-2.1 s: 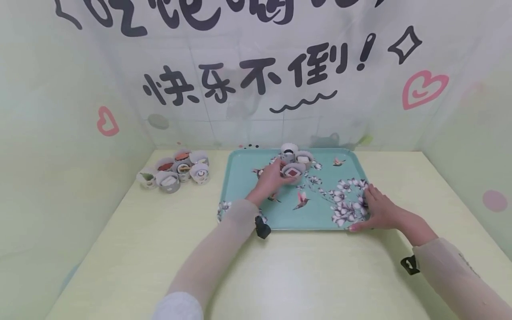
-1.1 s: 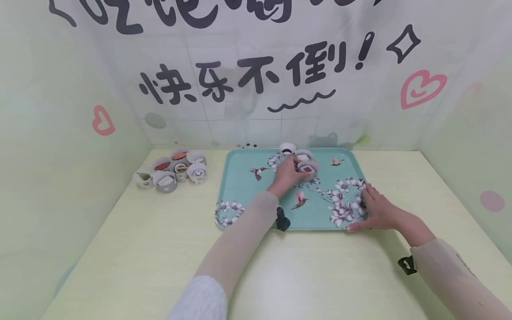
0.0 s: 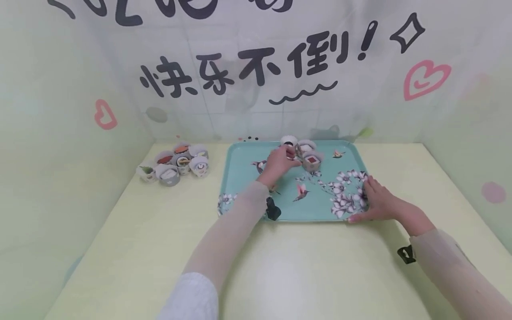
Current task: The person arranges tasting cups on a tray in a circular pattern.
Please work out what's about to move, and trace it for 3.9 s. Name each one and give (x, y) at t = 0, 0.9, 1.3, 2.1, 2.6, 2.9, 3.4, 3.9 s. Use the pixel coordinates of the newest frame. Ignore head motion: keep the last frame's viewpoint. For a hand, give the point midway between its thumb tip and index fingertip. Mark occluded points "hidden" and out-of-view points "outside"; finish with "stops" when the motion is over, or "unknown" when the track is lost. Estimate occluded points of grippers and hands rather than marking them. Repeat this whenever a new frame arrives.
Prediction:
left hand: (291, 158) (250, 155) (219, 157) (168, 165) (156, 172) (155, 174) (160, 175) (159, 174)

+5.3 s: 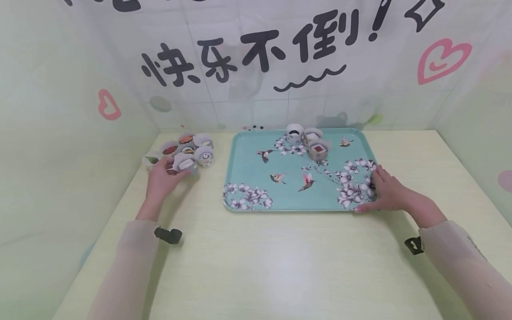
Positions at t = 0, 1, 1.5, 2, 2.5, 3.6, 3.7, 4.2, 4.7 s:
paper cup with white rectangular sushi: (186, 164) (221, 160) (243, 159) (268, 158) (293, 161) (318, 161) stops
left hand: (176, 165) (211, 162) (234, 159) (258, 159) (283, 161) (308, 162) stops

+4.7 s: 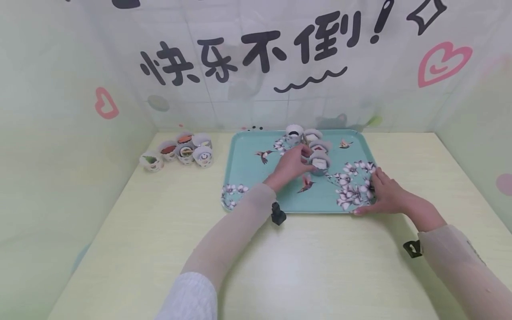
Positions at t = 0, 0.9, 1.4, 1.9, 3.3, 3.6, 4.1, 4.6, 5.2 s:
left hand: (306, 160) (284, 154) (261, 151) (233, 148) (150, 153) (143, 156) (144, 161) (142, 162) (143, 154)

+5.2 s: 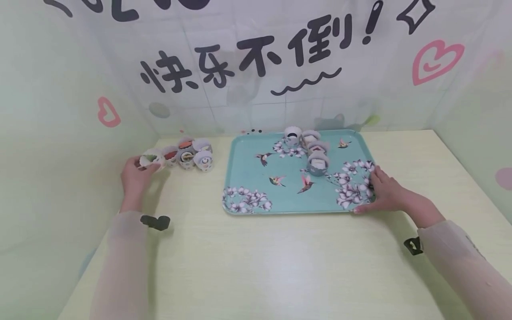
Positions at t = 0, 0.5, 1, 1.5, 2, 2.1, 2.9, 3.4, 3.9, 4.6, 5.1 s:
paper cup with green-topped sushi: (152, 159) (166, 150) (192, 144) (223, 145) (257, 153) (263, 155) (300, 170) (305, 170) (311, 173) stops
left hand: (145, 160) (159, 151) (184, 145) (215, 147) (249, 154) (255, 155) (290, 168) (296, 169) (301, 171) (292, 167) (277, 163)

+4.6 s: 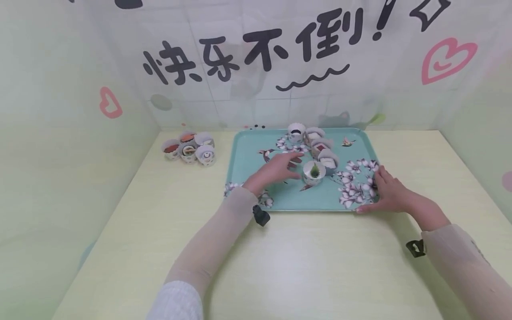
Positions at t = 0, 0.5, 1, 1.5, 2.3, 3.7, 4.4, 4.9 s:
left hand: (295, 165) (280, 160) (259, 156) (235, 155) (179, 141) (159, 148) (160, 150) (154, 147)

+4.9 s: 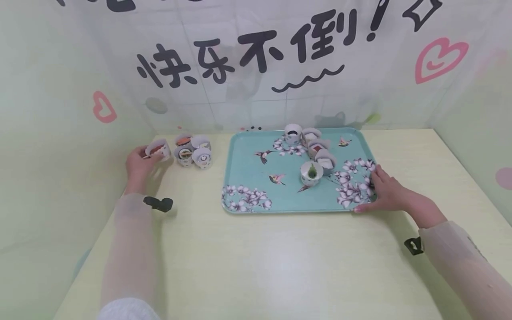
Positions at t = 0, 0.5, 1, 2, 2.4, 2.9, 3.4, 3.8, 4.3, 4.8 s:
paper cup with red roe sushi: (158, 149) (159, 145) (178, 142) (234, 157) (255, 164) (276, 174) (290, 178) (296, 180) (300, 183) (299, 183)
left hand: (149, 150) (150, 143) (169, 140) (226, 155) (247, 163) (268, 172) (280, 176) (286, 178) (291, 181) (282, 175)

